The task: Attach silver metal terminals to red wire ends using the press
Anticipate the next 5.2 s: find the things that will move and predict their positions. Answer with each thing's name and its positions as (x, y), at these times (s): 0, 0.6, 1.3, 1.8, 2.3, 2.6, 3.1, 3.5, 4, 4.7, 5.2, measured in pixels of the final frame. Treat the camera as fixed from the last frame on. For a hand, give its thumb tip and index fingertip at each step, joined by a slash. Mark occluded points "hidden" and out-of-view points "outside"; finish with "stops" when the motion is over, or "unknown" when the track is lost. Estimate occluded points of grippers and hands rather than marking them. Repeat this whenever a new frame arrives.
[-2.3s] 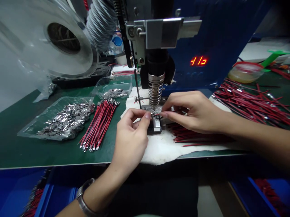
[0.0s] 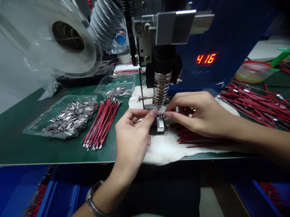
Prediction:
left hand: (159, 109)/(148, 116) (157, 108)/(151, 116) (157, 110)/(151, 117) (157, 110)/(151, 117) (157, 110)/(152, 117) (157, 110)/(151, 116) (156, 111)/(151, 117) (156, 110)/(151, 117) (156, 111)/(150, 117) (153, 115)/(149, 120) (156, 116)/(153, 119)

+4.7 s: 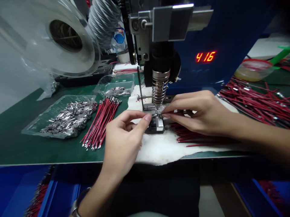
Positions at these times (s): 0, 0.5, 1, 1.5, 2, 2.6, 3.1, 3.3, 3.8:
red and black wire: (177, 113) (176, 113) (177, 113) (177, 113) (177, 112) (177, 112) (177, 112) (177, 112) (183, 114)
left hand: (152, 114)/(147, 119) (155, 115)/(152, 118) (155, 115)/(153, 117) (154, 116)/(152, 117) (155, 115)/(152, 118) (154, 115)/(152, 118) (153, 115)/(152, 118) (154, 115)/(152, 118) (152, 121)/(153, 133)
right hand: (167, 115)/(162, 119) (168, 115)/(163, 117) (169, 115)/(164, 117) (168, 115)/(163, 117) (168, 115)/(163, 117) (169, 114)/(163, 117) (169, 114)/(165, 118) (169, 115)/(164, 118) (170, 116)/(169, 120)

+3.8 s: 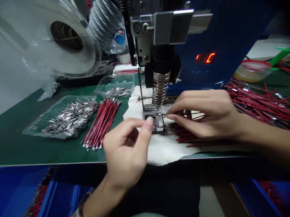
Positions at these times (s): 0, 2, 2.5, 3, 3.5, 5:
red and black wire: (184, 115) (191, 139) (182, 153) (181, 151) (179, 153) (180, 154)
silver metal terminal: (160, 115) (176, 139) (166, 152) (164, 149) (162, 151) (163, 153)
left hand: (153, 121)/(154, 134) (125, 152)/(131, 145) (166, 156)/(168, 154) (162, 146)/(169, 152) (165, 149)/(167, 162) (166, 149)/(164, 161)
right hand: (171, 117)/(170, 121) (185, 141)/(171, 140) (174, 154)/(160, 154) (175, 147)/(159, 148) (175, 148)/(160, 151) (173, 152)/(159, 152)

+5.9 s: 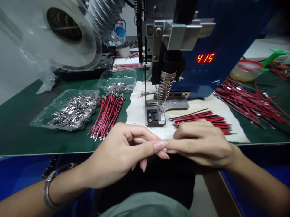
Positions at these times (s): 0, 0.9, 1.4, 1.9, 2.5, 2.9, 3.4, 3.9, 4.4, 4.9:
red and black wire: (179, 152) (180, 110) (176, 110) hidden hidden hidden hidden hidden hidden hidden
silver metal terminal: (165, 149) (163, 111) (163, 112) hidden hidden hidden hidden hidden hidden hidden
red and black wire: hidden hidden hidden (186, 112) (181, 110) (177, 109) stops
silver metal terminal: hidden hidden (82, 110) (113, 107) (150, 102) (155, 103) (158, 106) (158, 107) stops
right hand: (174, 149)/(161, 146) (188, 112)/(177, 112) (179, 116)/(181, 119) (173, 111)/(177, 116) (169, 110)/(175, 113) (166, 109)/(171, 112) (165, 108)/(166, 111) (166, 108)/(169, 113) stops

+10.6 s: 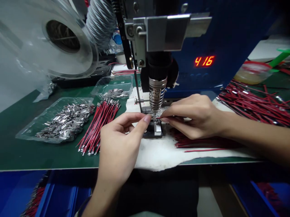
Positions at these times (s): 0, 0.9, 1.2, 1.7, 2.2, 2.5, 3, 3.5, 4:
left hand: (151, 115)/(150, 120) (149, 121)/(148, 123) stops

